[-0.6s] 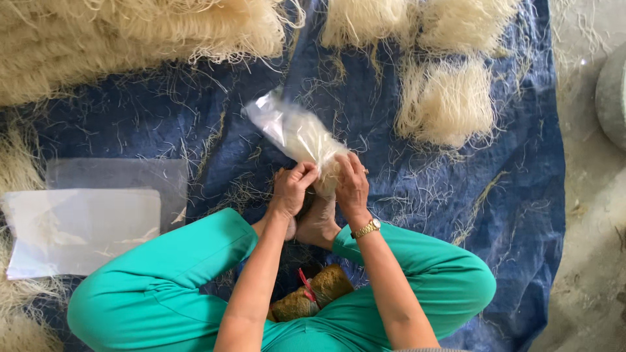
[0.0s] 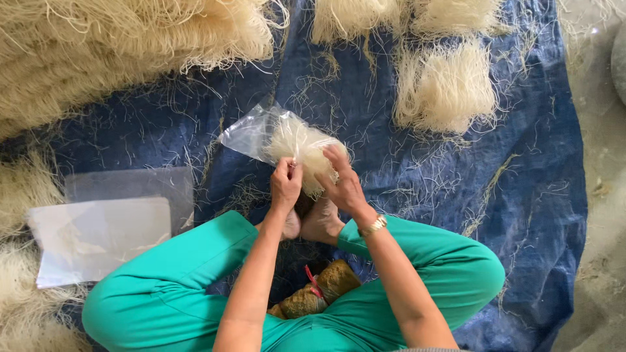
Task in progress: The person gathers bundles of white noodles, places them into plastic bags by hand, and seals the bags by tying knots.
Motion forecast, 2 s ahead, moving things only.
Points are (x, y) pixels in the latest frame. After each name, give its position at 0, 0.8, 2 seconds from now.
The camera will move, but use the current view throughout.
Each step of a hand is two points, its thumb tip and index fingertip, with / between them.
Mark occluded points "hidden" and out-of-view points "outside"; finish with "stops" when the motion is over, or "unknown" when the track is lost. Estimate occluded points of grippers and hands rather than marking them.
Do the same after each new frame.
clear plastic bag: (272, 137) (291, 133) (314, 134)
left hand: (298, 169)/(297, 168) (308, 180)/(297, 176) (305, 167)/(290, 171)
right hand: (316, 183)/(326, 151) (351, 157)/(355, 150) (320, 181)/(325, 178)

